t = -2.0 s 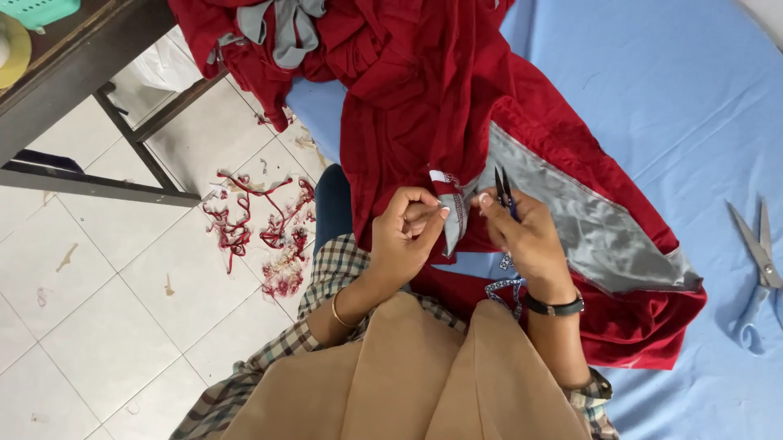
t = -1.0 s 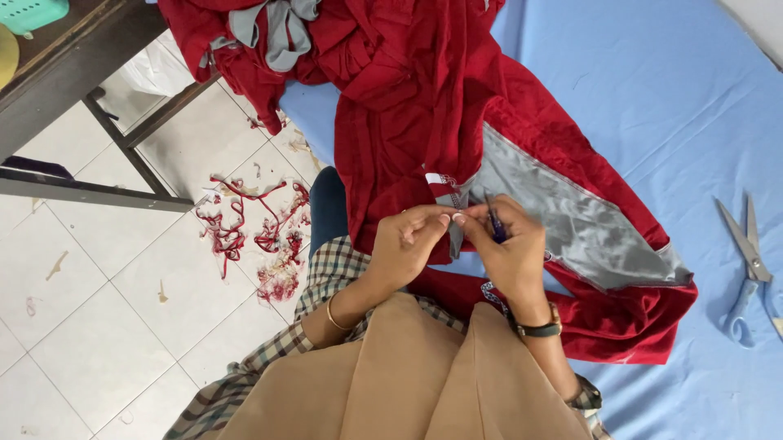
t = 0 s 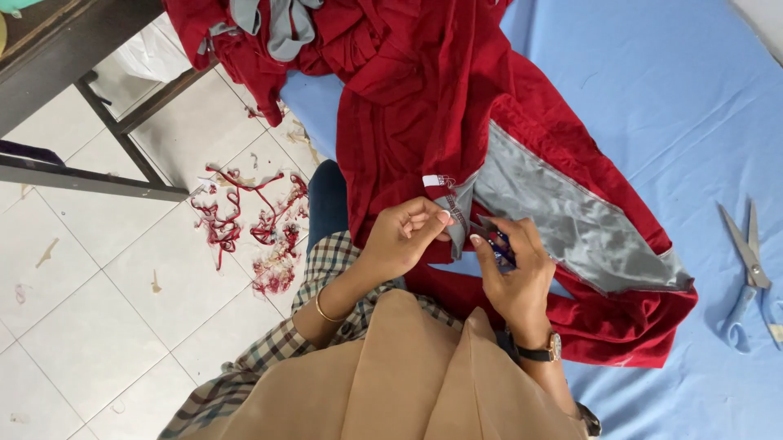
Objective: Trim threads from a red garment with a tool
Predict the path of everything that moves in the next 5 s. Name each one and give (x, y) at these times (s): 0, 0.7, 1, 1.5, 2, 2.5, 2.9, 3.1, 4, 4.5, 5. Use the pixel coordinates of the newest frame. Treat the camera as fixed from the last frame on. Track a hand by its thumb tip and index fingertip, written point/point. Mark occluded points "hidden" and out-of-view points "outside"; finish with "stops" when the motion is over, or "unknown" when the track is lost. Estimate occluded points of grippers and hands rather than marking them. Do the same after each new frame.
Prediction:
dark thread snips with lanyard: (495, 242) (466, 228) (468, 228) (466, 228) (489, 234) (480, 229) (481, 232) (480, 231) (457, 236) (458, 235) (511, 240)
left hand: (446, 217)/(451, 219) (446, 224)/(448, 227) (448, 228)/(450, 230) (448, 232)/(449, 238) (444, 232)/(449, 239) (438, 223)/(443, 215) (436, 223)/(439, 217) (431, 220)/(434, 217) (433, 224)/(436, 223) (435, 225)/(436, 226) (441, 240)/(441, 249)
right hand: (475, 232)/(488, 224) (462, 230)/(473, 221) (464, 231)/(478, 222) (461, 230)/(475, 222) (475, 233)/(488, 228) (457, 226)/(459, 219) (455, 227)/(456, 224) (453, 225)/(456, 223) (447, 240)/(461, 237) (452, 241)/(464, 239) (499, 228)/(492, 247)

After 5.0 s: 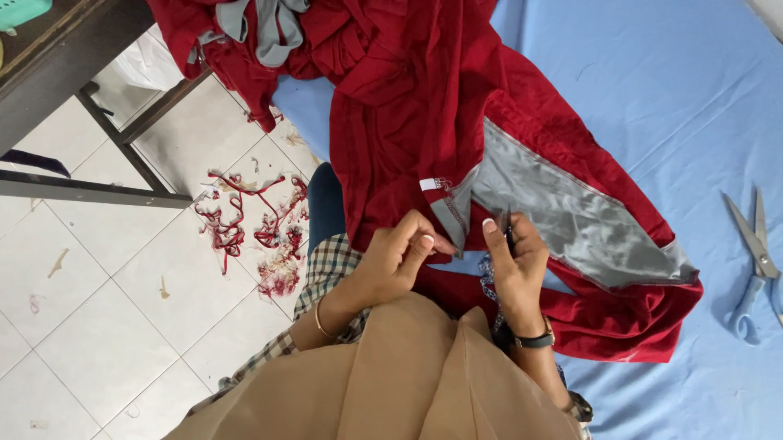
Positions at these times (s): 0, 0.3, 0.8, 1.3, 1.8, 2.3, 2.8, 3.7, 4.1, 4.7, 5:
red garment with grey lining: (489, 181) (486, 179) (495, 150) (552, 210) (545, 218) (525, 228) (518, 204) (528, 196) (519, 212) (529, 197) (527, 195)
dark thread snips with lanyard: (508, 232) (455, 216) (750, 253) outside (616, 220) outside (599, 288) (652, 205) (638, 188) (633, 190) (628, 194)
left hand: (435, 235)/(436, 244) (443, 289)/(432, 304) (274, 176)/(264, 159) (471, 164)/(448, 123) (389, 147)/(395, 141) (341, 83)/(340, 81) (352, 156)/(347, 148) (440, 163)/(443, 152) (600, 159)/(587, 134) (560, 145)/(557, 145) (514, 110)/(520, 118)
right hand: (495, 221)/(489, 240) (427, 213)/(448, 201) (729, 229)/(690, 278) (772, 355)/outside (588, 209)/(600, 206) outside (565, 269)/(571, 269) (630, 181)/(628, 176) (619, 177)/(619, 169) (613, 180)/(613, 172) (610, 181)/(610, 174)

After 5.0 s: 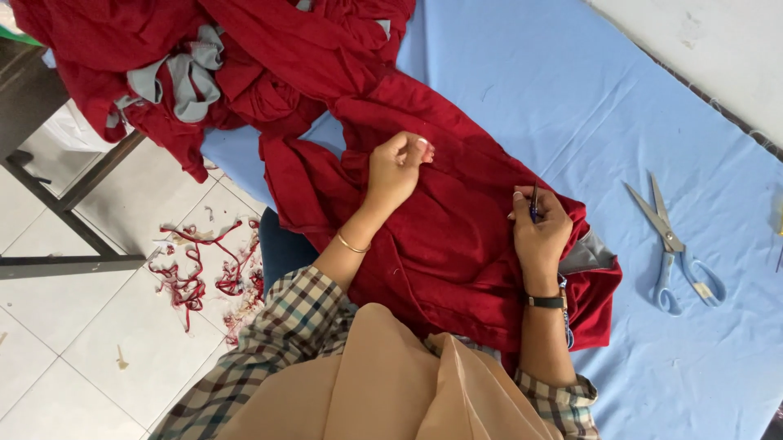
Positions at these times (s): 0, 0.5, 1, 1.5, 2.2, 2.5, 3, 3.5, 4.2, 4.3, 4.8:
red garment with grey lining: (450, 218) (438, 219) (422, 216) (425, 227) (433, 230) (425, 229) (430, 228) (435, 225) (418, 225) (422, 225) (432, 217)
dark thread snips with lanyard: (535, 205) (530, 207) (516, 204) (517, 203) (417, 280) (422, 273) (427, 272) (451, 256) (437, 257) (444, 253) (516, 209)
left hand: (424, 143)/(430, 149) (189, 200)/(173, 195) (92, 407)/(70, 418) (195, 423)/(198, 432) (349, 276)/(343, 255) (397, 292)/(391, 269) (394, 275)/(395, 273) (225, 231)/(242, 245) (403, 270)/(397, 247) (397, 257)/(396, 248) (316, 262)/(310, 262)
right hand: (518, 196)/(517, 190) (515, 197)/(514, 192) (502, 197)/(500, 194) (501, 196)/(497, 194) (390, 276)/(397, 282) (399, 271)/(401, 288) (397, 284)/(408, 282) (434, 255)/(434, 260) (418, 256)/(415, 252) (423, 251)/(421, 251) (492, 208)/(493, 201)

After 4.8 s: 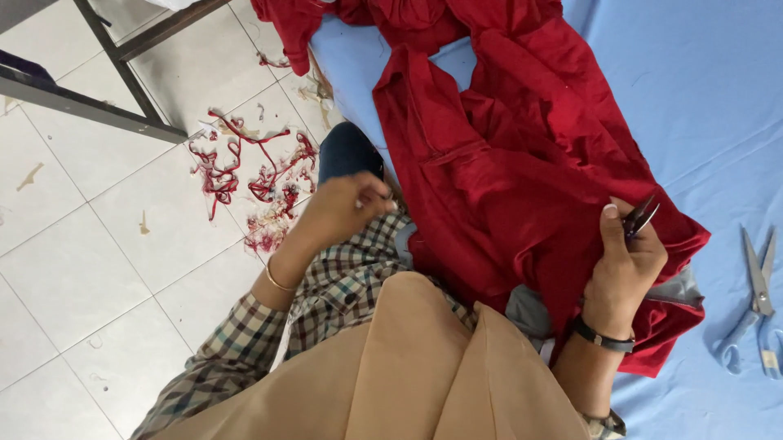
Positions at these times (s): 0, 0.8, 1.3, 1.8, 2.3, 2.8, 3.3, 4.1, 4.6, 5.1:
dark thread snips with lanyard: (639, 219) (618, 215) (617, 213) (614, 212) (612, 211) (524, 177) (468, 163) (465, 169) (431, 169) (427, 169)
left hand: (398, 202)/(387, 199) (413, 248)/(413, 206) (413, 247)/(418, 241) (268, 192)/(244, 164) (405, 156)/(402, 135) (414, 150)/(415, 126) (424, 156)/(427, 140) (405, 146)/(408, 147) (404, 148)/(408, 150) (401, 156)/(408, 160)
right hand: (611, 209)/(611, 202) (594, 207)/(593, 201) (590, 206)/(591, 199) (587, 206)/(589, 199) (587, 205)/(587, 198) (502, 160)/(493, 147) (444, 152)/(442, 141) (448, 157)/(443, 150) (420, 174)/(434, 175) (418, 171)/(434, 171)

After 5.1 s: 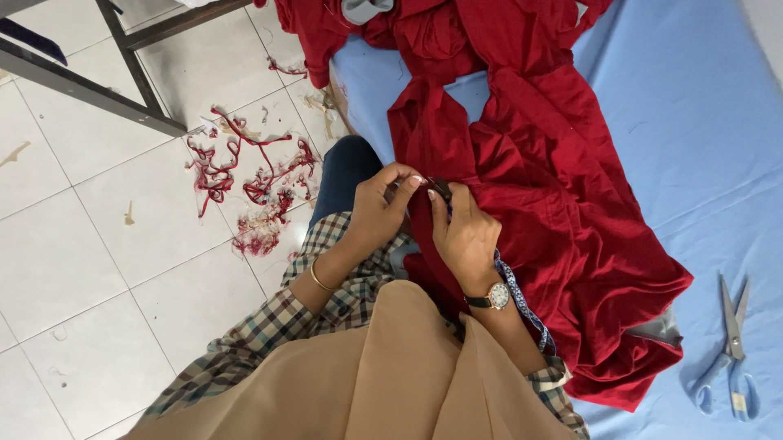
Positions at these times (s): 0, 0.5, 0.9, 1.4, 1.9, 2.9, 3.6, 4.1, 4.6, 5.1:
dark thread snips with lanyard: (440, 191) (437, 191) (437, 191) (443, 187) (471, 179) (466, 185) (417, 195) (409, 194) (441, 197) (528, 161)
left hand: (418, 177)/(423, 180) (409, 175)/(416, 178) (413, 177)/(418, 181) (401, 174)/(408, 181) (208, 132)/(212, 136) (409, 184)/(404, 179) (394, 191)/(392, 190) (395, 192)/(395, 193) (381, 178)/(370, 165) (352, 160)/(364, 166)
right hand: (432, 192)/(447, 193) (429, 195)/(444, 197) (428, 194)/(443, 195) (434, 189)/(444, 193) (465, 178)/(459, 184) (445, 179)/(451, 171) (410, 196)/(422, 196) (408, 199)/(420, 197) (422, 189)/(433, 174) (511, 154)/(503, 159)

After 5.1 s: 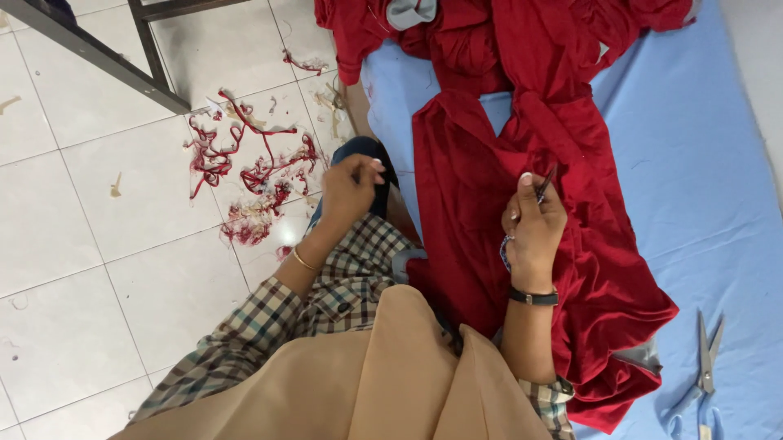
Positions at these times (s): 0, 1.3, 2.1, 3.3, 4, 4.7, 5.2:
red garment with grey lining: (533, 251) (555, 236) (566, 254) (606, 259) (516, 242) (603, 254) (705, 229)
dark thread snips with lanyard: (543, 187) (677, 267) (763, 326) (619, 325) (651, 286) outside hidden
left hand: (372, 164)/(383, 171) (396, 170)/(407, 178) (503, 217)/(499, 147) (508, 213)/(498, 229) (550, 119)/(516, 100) (610, 56)/(589, 66) (606, 101)/(592, 112)
right hand: (528, 178)/(519, 182) (685, 247)/(660, 260) (722, 317)/(716, 323) (598, 317)/(568, 322) (646, 286)/(646, 281) outside/(772, 397) outside

